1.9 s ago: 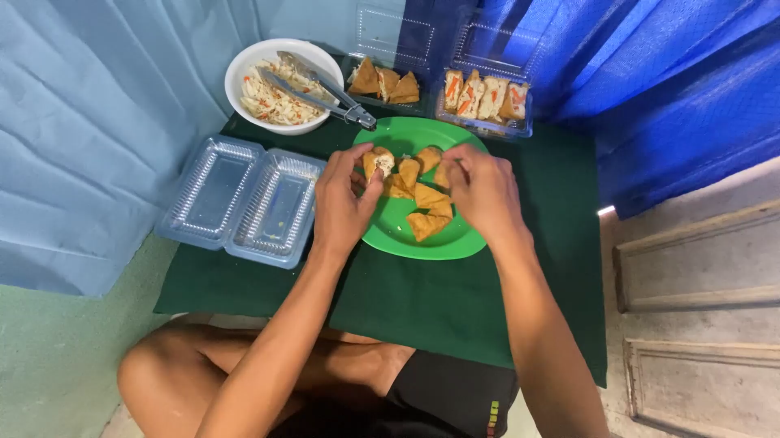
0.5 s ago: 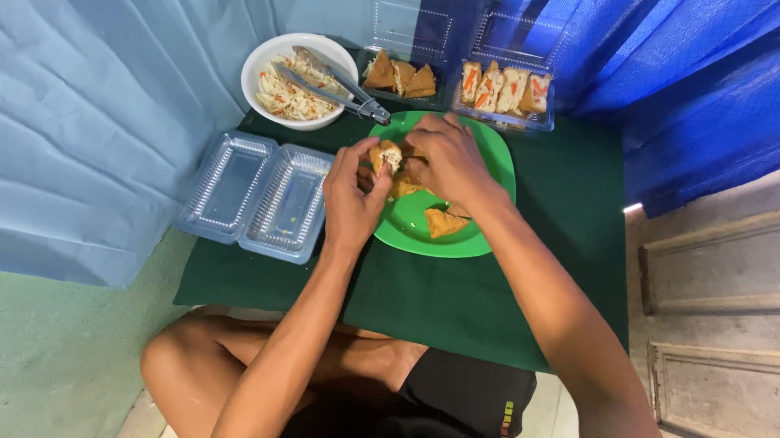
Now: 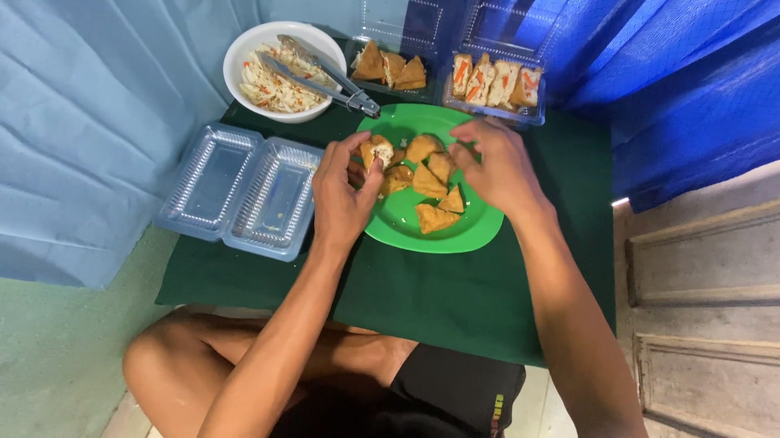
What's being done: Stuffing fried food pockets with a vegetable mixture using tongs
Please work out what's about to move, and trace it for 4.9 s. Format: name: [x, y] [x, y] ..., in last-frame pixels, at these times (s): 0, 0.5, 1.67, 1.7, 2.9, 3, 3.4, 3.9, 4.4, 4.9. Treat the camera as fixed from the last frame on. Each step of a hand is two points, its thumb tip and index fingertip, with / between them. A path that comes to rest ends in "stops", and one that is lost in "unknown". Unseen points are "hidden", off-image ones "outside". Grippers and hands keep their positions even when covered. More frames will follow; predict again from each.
stuffed fried tofu pocket: [377, 151] [371, 152] [278, 59] [276, 56] [262, 36] [263, 37] [259, 54] [257, 55] [264, 57] [272, 53]
left hand: [377, 163]/[366, 134] [371, 163]/[360, 135] [270, 75]/[269, 39] [267, 71]/[266, 35] [254, 50]/[246, 22] [256, 55]/[248, 26] [256, 65]/[257, 46] [242, 60]/[248, 53] [257, 73]/[255, 36] [268, 70]/[268, 33]
right hand: [454, 152]/[452, 139] [405, 210]/[402, 181] [297, 69]/[298, 50] [294, 64]/[299, 47] [294, 61]/[272, 46] [294, 65]/[280, 60] [270, 55]/[275, 31] [272, 56]/[257, 53] [283, 72]/[274, 67] [285, 73]/[284, 55]

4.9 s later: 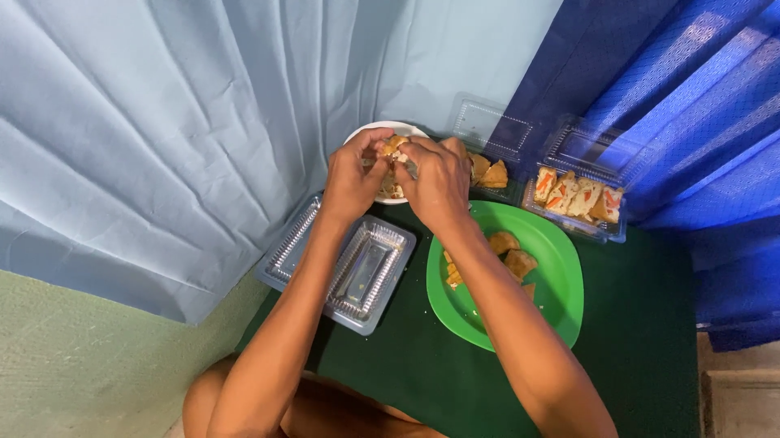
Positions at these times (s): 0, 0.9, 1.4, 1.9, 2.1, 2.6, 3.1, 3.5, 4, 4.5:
left hand: [385, 162]/[392, 133] [377, 155]/[378, 127] [376, 159]/[381, 140] [379, 160]/[380, 129] [377, 163]/[384, 130] [371, 159]/[376, 121] [372, 156]/[378, 120] [378, 168]/[384, 134] [377, 162]/[381, 146] [374, 160]/[380, 157]
right hand: [399, 165]/[401, 151] [402, 167]/[399, 160] [406, 162]/[401, 159] [404, 169]/[395, 165] [405, 162]/[393, 156] [403, 168]/[391, 154] [410, 177]/[399, 171] [404, 164]/[403, 150] stops

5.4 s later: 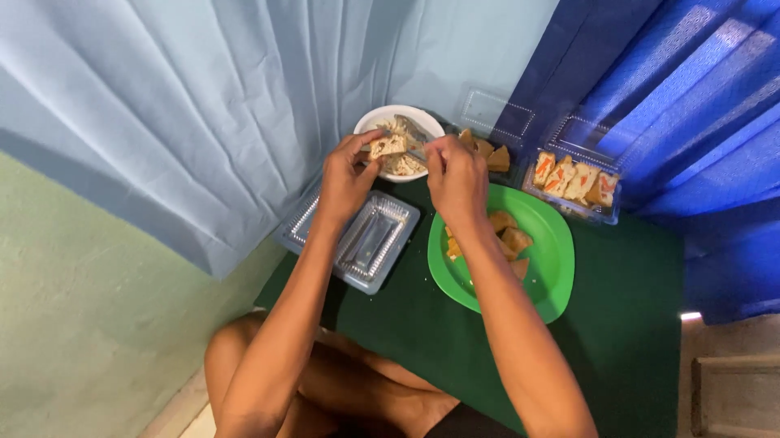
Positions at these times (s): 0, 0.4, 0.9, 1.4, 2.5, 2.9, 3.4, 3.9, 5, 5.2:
stuffed fried tofu pocket: [388, 146] [398, 126] [434, 122] [416, 116] [402, 129] [397, 132] [391, 135] [389, 130] [393, 140] [393, 140]
metal tongs: [416, 140] [416, 140] [416, 140] [416, 140] [416, 140] [416, 140] [445, 114] [445, 123] [448, 158] [449, 157]
left hand: [384, 160]/[383, 131] [391, 142]/[389, 115] [417, 131]/[431, 107] [409, 129]/[413, 106] [398, 141]/[397, 118] [392, 143]/[392, 122] [392, 149]/[380, 121] [386, 136]/[374, 110] [391, 153]/[382, 125] [391, 151]/[381, 127]
right hand: [431, 154]/[426, 148] [444, 157]/[442, 140] [452, 191]/[449, 177] [453, 173]/[454, 148] [472, 207]/[472, 195] [469, 201]/[484, 168] [437, 126]/[450, 116] [454, 128]/[463, 133] [458, 184]/[476, 177] [459, 183]/[476, 176]

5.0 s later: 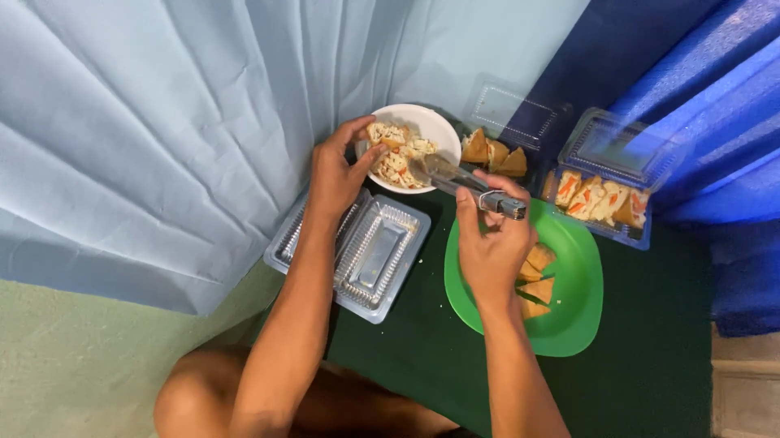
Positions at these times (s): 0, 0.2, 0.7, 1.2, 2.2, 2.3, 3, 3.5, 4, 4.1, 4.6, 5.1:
stuffed fried tofu pocket: [386, 136] [387, 136] [379, 130] [376, 130] [379, 130] [380, 131] [386, 138] [387, 144] [393, 150] [393, 151] [386, 129] [384, 130]
metal tongs: [469, 186] [470, 186] [443, 147] [432, 129] [455, 123] [461, 124] [462, 187] [497, 180] [488, 177] [485, 179] [523, 154] [495, 146]
left hand: [385, 151]/[374, 119] [385, 149]/[373, 121] [377, 140]/[367, 115] [375, 139]/[364, 114] [377, 137]/[366, 114] [378, 137]/[366, 114] [381, 148]/[375, 124] [375, 156]/[377, 132] [382, 164]/[387, 139] [384, 164]/[389, 140] [386, 142]/[368, 124] [385, 143]/[369, 120]
right hand: [466, 193]/[487, 185] [467, 192]/[487, 184] [441, 146]/[455, 136] [447, 118]/[457, 118] [451, 121]/[463, 115] [464, 129]/[484, 118] [451, 205]/[476, 190] [488, 198]/[509, 188] [493, 192]/[509, 185] [488, 193]/[504, 187] [534, 159]/[548, 151] [501, 150]/[516, 146]

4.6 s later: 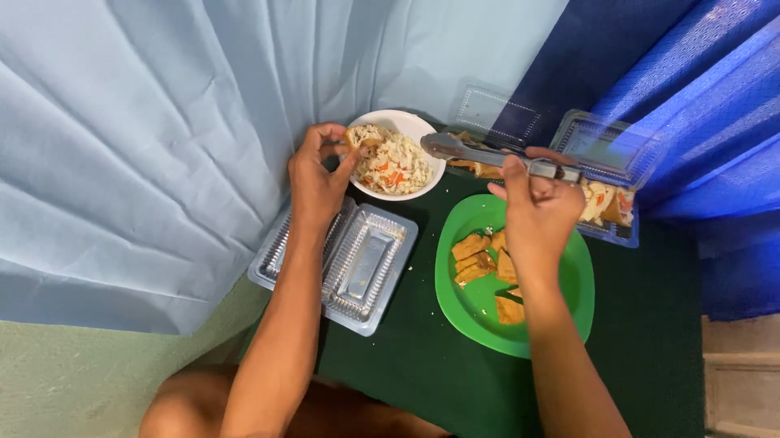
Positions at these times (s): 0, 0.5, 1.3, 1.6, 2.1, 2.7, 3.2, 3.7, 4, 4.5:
metal tongs: [500, 159] [475, 153] [487, 148] [488, 145] [488, 155] [479, 162] [476, 141] [455, 152] [468, 146] [478, 161]
right hand: [513, 162]/[526, 152] [479, 154]/[494, 149] [497, 152]/[507, 145] [508, 151]/[519, 144] [496, 158]/[514, 147] [487, 169]/[501, 156] [501, 141]/[519, 132] [468, 152]/[484, 143] [494, 147]/[509, 138] [487, 164]/[506, 151]

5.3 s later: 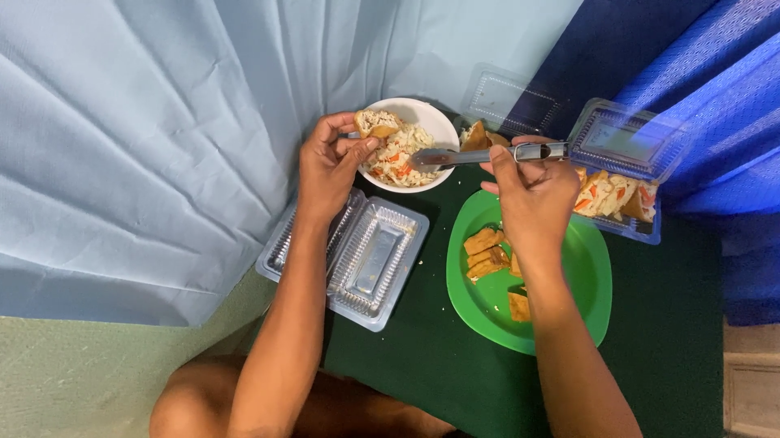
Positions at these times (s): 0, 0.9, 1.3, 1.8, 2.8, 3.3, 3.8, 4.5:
stuffed fried tofu pocket: [378, 124] [377, 125] [379, 132] [387, 147] [377, 137] [379, 139] [376, 141] [373, 136]
metal tongs: [489, 156] [493, 156] [522, 137] [484, 153] [492, 151] [515, 139] [456, 149] [483, 148]
right hand: [497, 151]/[507, 146] [503, 151]/[514, 147] [550, 142]/[565, 128] [492, 156]/[515, 141] [505, 151]/[519, 146] [536, 138]/[553, 131] [454, 157]/[478, 138] [483, 158]/[494, 191]

